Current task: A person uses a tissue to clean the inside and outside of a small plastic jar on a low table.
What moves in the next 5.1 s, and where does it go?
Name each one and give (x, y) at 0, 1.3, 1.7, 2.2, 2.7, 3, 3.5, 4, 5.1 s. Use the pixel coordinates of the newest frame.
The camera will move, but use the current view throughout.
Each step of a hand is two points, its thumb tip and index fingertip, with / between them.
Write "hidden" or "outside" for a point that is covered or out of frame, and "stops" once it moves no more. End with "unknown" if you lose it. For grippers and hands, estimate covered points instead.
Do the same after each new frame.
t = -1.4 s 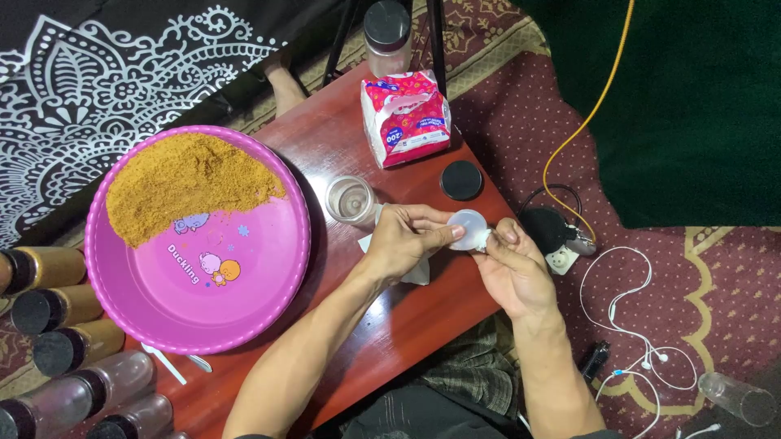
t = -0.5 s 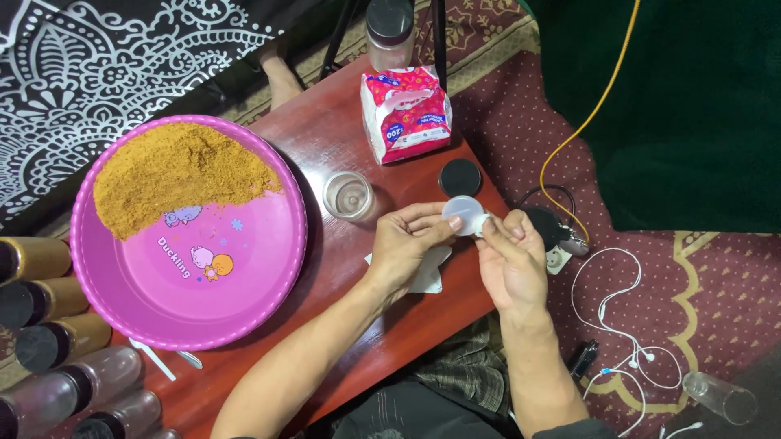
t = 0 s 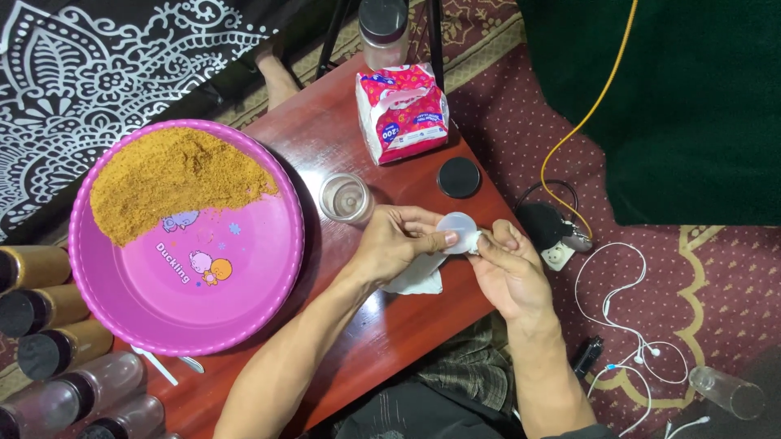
translucent round inner lid: (456, 233) (454, 232) (452, 237) (443, 222) (447, 222) (445, 223) (446, 218) (440, 226) (446, 217)
small crumpled tissue wad: (472, 241) (471, 241) (470, 245) (460, 234) (462, 236) (461, 235) (462, 230) (456, 236) (464, 227)
left hand: (450, 242)/(446, 225) (458, 243)/(452, 222) (456, 250)/(453, 230) (451, 224)/(442, 206) (454, 224)/(446, 202) (452, 229)/(442, 205) (447, 212)/(446, 193) (450, 227)/(444, 204) (453, 222)/(447, 199)
right hand: (475, 238)/(511, 250) (472, 237)/(515, 256) (468, 240)/(518, 259) (459, 229)/(499, 258) (465, 231)/(499, 264) (466, 232)/(502, 263) (465, 226)/(500, 256) (456, 228)/(498, 257) (466, 220)/(506, 256)

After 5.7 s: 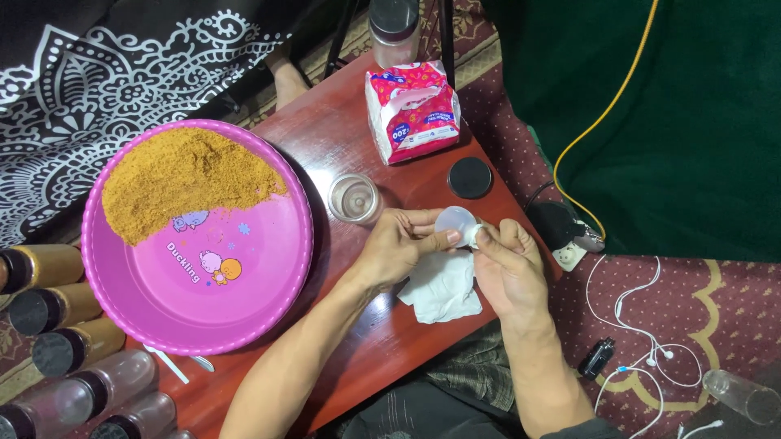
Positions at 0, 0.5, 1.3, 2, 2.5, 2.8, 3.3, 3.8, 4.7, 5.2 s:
translucent round inner lid: (455, 227) (446, 244) (466, 226) (455, 259) (457, 246) (460, 236) (451, 257) (461, 235) (446, 252) (447, 247)
small crumpled tissue wad: (472, 235) (464, 247) (484, 238) (474, 266) (477, 250) (479, 245) (470, 258) (482, 240) (463, 249) (489, 229)
left hand: (459, 237)/(458, 213) (448, 259)/(455, 233) (468, 241)/(460, 213) (460, 268)/(457, 241) (459, 257)/(458, 224) (462, 244)/(456, 222) (444, 265)/(451, 241) (469, 254)/(454, 217) (445, 265)/(446, 242) (451, 258)/(448, 230)
right hand: (473, 229)/(518, 256) (465, 242)/(515, 262) (482, 232)/(530, 255) (473, 266)/(523, 278) (477, 251)/(528, 261) (474, 244)/(524, 260) (468, 259)/(519, 263) (479, 238)/(529, 250) (461, 245)/(513, 254) (494, 231)/(495, 214)

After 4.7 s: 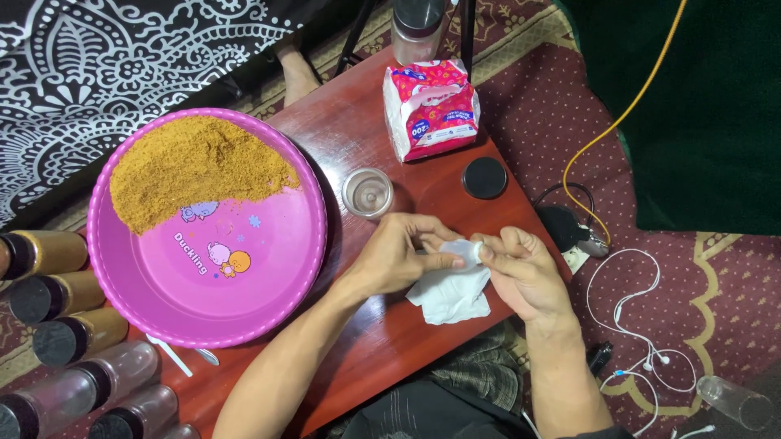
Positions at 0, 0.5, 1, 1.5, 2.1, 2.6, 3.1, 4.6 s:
translucent round inner lid: (460, 254) (460, 248) (460, 247) (447, 229) (438, 220) (435, 218) (430, 215) hidden
small crumpled tissue wad: (477, 251) (504, 232) (482, 240) (495, 228) (472, 203) (460, 240) (491, 222) (529, 193)
left hand: (458, 267)/(460, 243) (464, 259)/(462, 231) (465, 260)/(464, 237) (456, 239)/(447, 220) (445, 225)/(435, 211) (442, 225)/(432, 210) (438, 223)/(428, 208) (499, 227)/(468, 226)
right hand: (475, 247)/(528, 259) (509, 234)/(512, 217) (482, 240)/(481, 239) (496, 231)/(493, 223) (475, 204)/(472, 198) (465, 244)/(459, 239) (494, 225)/(490, 221) (528, 198)/(529, 180)

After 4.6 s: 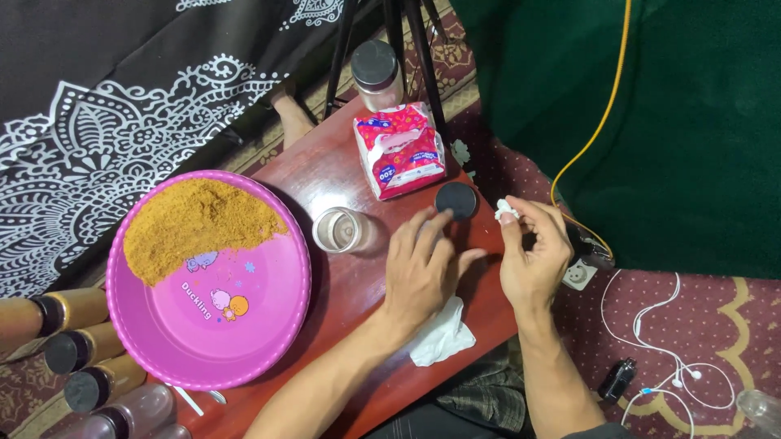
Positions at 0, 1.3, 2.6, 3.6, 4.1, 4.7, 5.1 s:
translucent round inner lid: hidden hidden (399, 221) (399, 221) (401, 222) (414, 233) (414, 235)
small crumpled tissue wad: (505, 211) (515, 229) (354, 148) (326, 130) stops
black jar lid: (456, 201) (459, 234) (219, 204) (231, 177) (428, 198) (447, 213) (448, 215)
left hand: (479, 245)/(451, 247) (435, 213)/(480, 209) (226, 205)/(246, 164) (293, 189)/(213, 163) (402, 252)/(388, 222) (412, 269)/(422, 248) (430, 317)/(411, 276)
right hand: (507, 214)/(505, 198) (514, 236)/(525, 219) (354, 159)/(348, 137) (321, 146)/(319, 145) (440, 200)/(444, 168) (453, 205)/(463, 183) (457, 259)/(448, 264)

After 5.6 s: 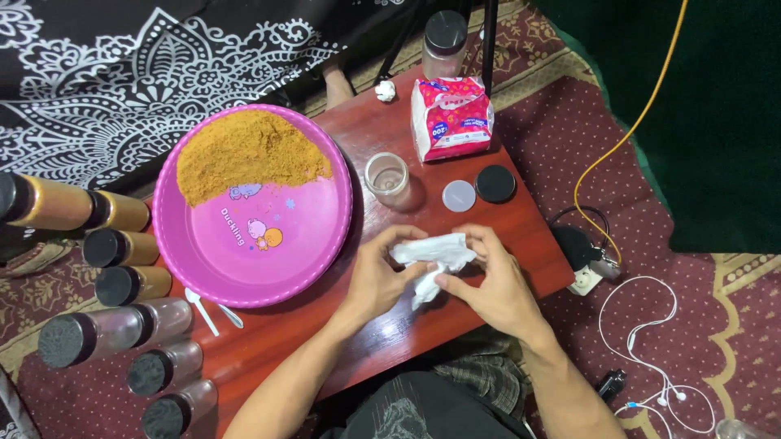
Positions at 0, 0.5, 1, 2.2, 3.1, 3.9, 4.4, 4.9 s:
white tissue sheet: (433, 259) (467, 237) (431, 244) (492, 192) (452, 237) (444, 245) (441, 243) (439, 241)
open clear plastic jar: (388, 179) (388, 179) (388, 179) (420, 196) (423, 246) (423, 247) (423, 246) (428, 243)
left hand: (435, 267)/(428, 234) (452, 281)/(428, 215) (427, 242)/(423, 239) (436, 208)/(409, 163) (430, 277)/(438, 218) (439, 281)/(441, 226) (439, 278)/(439, 216) (446, 271)/(434, 211)
right hand: (438, 283)/(454, 234) (479, 222)/(456, 232) (494, 240)/(461, 209) (507, 208)/(498, 196) (462, 257)/(454, 261) (447, 260)/(436, 265) (443, 254)/(433, 256) (437, 253)/(431, 254)

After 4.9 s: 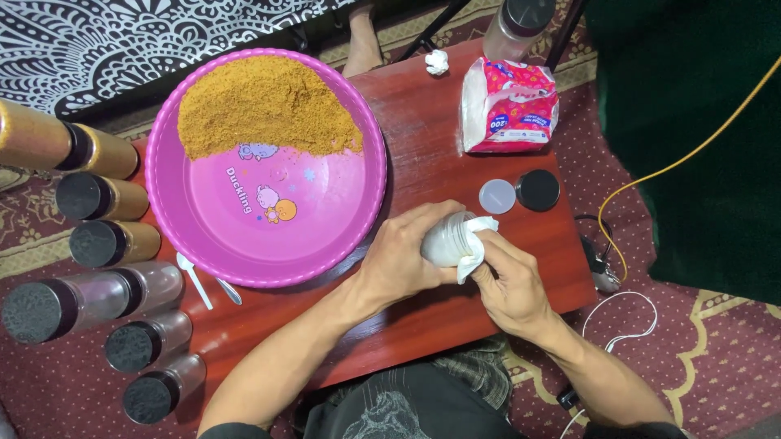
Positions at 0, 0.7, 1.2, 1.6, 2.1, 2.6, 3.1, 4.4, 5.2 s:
white tissue sheet: (470, 244) (469, 241) (464, 227) (488, 250) (486, 256) (486, 253) (478, 241) (455, 236) (394, 169)
open clear plastic jar: (448, 240) (453, 236) (453, 220) (458, 240) (459, 248) (463, 246) (466, 231) (421, 226) (367, 168)
left hand: (462, 272)/(462, 209) (449, 247)/(457, 199) (438, 211)/(453, 186) (461, 273)/(473, 195) (463, 290)/(478, 230) (463, 282)/(473, 210) (442, 223)/(461, 196) (424, 276)/(440, 217) (388, 205)/(385, 182)
right hand: (467, 257)/(454, 255) (461, 247)/(459, 264) (463, 224)/(453, 248) (487, 244)/(485, 267) (482, 267)/(469, 269) (481, 261)/(467, 265) (482, 241)/(468, 263) (444, 240)/(439, 240) (394, 181)/(384, 179)

